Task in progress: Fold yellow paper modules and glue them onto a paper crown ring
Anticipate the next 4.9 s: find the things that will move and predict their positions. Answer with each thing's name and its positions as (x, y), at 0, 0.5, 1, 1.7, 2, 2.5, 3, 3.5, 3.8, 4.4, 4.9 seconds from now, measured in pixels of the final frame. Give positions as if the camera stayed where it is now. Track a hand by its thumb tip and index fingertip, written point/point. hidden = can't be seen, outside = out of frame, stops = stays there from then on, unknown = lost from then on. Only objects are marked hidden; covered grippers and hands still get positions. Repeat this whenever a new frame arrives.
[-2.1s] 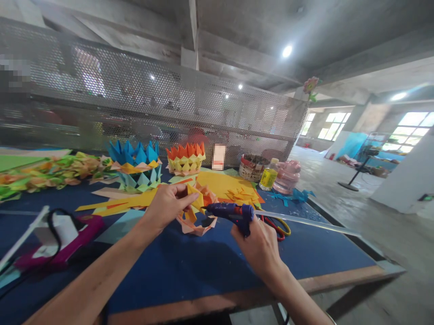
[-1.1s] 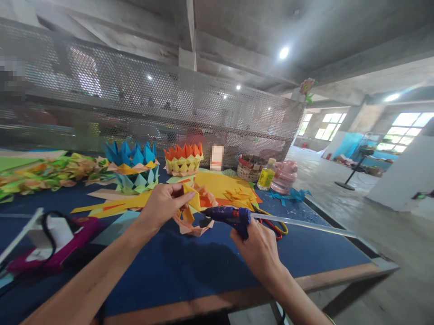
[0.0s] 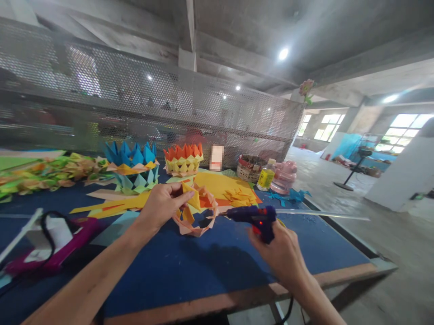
blue hot glue gun: (256, 216) (309, 220) (315, 224) stops
peach paper crown ring: (197, 217) (197, 217) (197, 217) (196, 216) (197, 215) (194, 203) (196, 205) stops
folded yellow paper module: (192, 198) (193, 198) (194, 198) (194, 197) (199, 204) (201, 216) (201, 222) (202, 222) (203, 222) (205, 222) (206, 219)
right hand: (254, 225)/(258, 227) (306, 227)/(312, 236) (311, 226)/(327, 232) (213, 222)/(210, 214) (200, 239)/(205, 230) (205, 231)/(210, 242) (204, 232)/(209, 238) (202, 229)/(210, 230) (200, 232)/(210, 230) (200, 232)/(209, 230) (200, 230)/(206, 232)

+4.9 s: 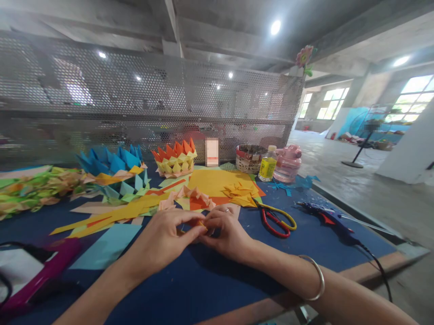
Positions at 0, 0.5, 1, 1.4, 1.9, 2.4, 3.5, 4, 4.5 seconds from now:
peach paper crown ring: (189, 208) (193, 207) (192, 206) (190, 206) (191, 207) (191, 208) (199, 209) (195, 212) (199, 208)
folded yellow paper module: (200, 225) (205, 213) (202, 218) (198, 219) (198, 221) (199, 225) (180, 219) (176, 221) hidden
left hand: (203, 224)/(206, 221) (194, 221)/(195, 214) (200, 223)/(195, 234) (198, 224)/(191, 234) (197, 227)/(194, 235) (195, 232)/(193, 242) (173, 224)/(181, 226) (176, 214)/(178, 203) (204, 232)/(209, 226)

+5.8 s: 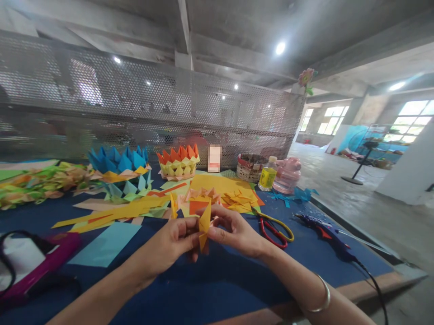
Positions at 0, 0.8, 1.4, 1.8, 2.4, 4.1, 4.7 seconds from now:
blue hot glue gun: (324, 228) (324, 228) (324, 228) (324, 228) (324, 228) (329, 232) (285, 243)
folded yellow paper module: (204, 227) (208, 226) (212, 228) (205, 229) (203, 218) (199, 232) (197, 227)
left hand: (215, 237)/(209, 242) (214, 234)/(205, 248) (211, 235)/(213, 232) (212, 235)/(209, 241) (211, 228)/(205, 231) (208, 232)/(203, 237) (201, 223)/(199, 227)
right hand: (207, 231)/(200, 220) (213, 238)/(200, 223) (206, 227)/(210, 229) (214, 216)/(214, 220) (201, 233)/(209, 239) (330, 235)/(339, 245) (281, 247)/(280, 254)

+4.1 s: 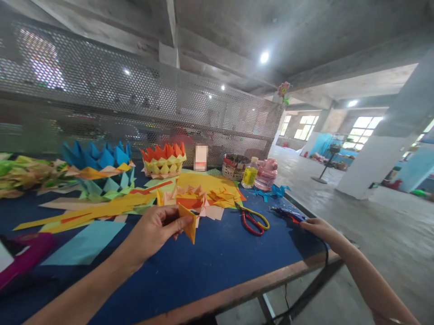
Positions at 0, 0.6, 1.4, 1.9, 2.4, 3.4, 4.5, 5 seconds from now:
blue hot glue gun: (294, 218) (263, 220) (228, 237) (227, 237) (228, 237) (236, 246) (293, 218) (295, 220)
folded yellow paper module: (189, 222) (186, 218) (187, 220) (187, 220) (186, 219) (183, 215) (185, 218) (184, 208)
left hand: (197, 221)/(192, 226) (190, 214)/(188, 218) (191, 216)/(183, 227) (191, 218)/(185, 227) (190, 216)/(188, 222) (189, 212)/(187, 218) (189, 213)/(191, 219) (188, 208)/(186, 215)
right hand: (296, 222)/(302, 229) (257, 230)/(257, 237) (220, 247)/(223, 252) (219, 244)/(220, 245) (220, 247)/(222, 240) (230, 255)/(231, 257) (289, 211)/(293, 212) (190, 210)/(189, 214)

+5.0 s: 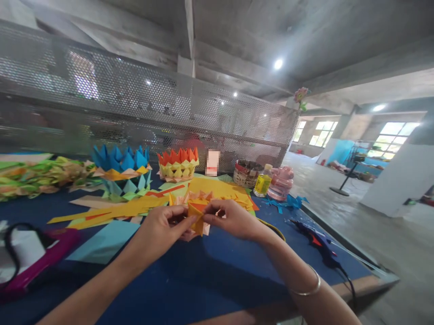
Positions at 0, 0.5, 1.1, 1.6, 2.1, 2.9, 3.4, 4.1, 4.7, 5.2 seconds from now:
folded yellow paper module: (197, 216) (195, 221) (198, 209) (192, 225) (191, 225) (187, 228) (189, 226) (191, 226) (191, 229) (188, 229)
left hand: (201, 216)/(199, 224) (198, 216)/(194, 227) (183, 238)/(183, 211) (183, 234)/(181, 208) (184, 231)/(183, 206) (182, 229)/(183, 203) (184, 230)/(183, 202) (183, 226)/(183, 201) (183, 227)/(184, 201) (183, 229)/(186, 231)
right hand: (203, 218)/(202, 222) (197, 221)/(200, 227) (204, 212)/(205, 214) (200, 221)/(198, 223) (201, 227)/(198, 228) (202, 227)/(197, 226) (202, 227)/(199, 226) (200, 230)/(198, 233) (192, 233)/(194, 233) (189, 235)/(192, 235)

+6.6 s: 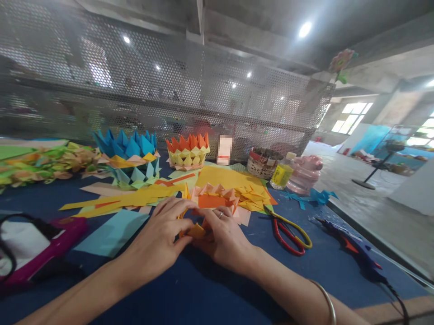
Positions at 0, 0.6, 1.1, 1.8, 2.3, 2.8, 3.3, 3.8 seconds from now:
peach paper crown ring: (209, 209) (212, 207) (202, 209) (195, 209) (199, 200) (199, 213) (212, 206) (210, 205)
folded yellow paper module: (196, 231) (195, 230) (183, 221) hidden hidden hidden hidden hidden
left hand: (187, 231)/(194, 234) (183, 227)/(193, 233) (179, 213)/(187, 211) (168, 197)/(170, 188) (156, 192)/(159, 185) (156, 195)/(161, 188) (220, 230)/(220, 225) (214, 227)/(215, 229)
right hand: (195, 241)/(192, 212) (194, 238)/(189, 217) (235, 195)/(226, 191) (210, 222)/(210, 224) (210, 216)/(206, 221) (216, 207)/(214, 208) (241, 217)/(245, 219) (251, 201)/(248, 203)

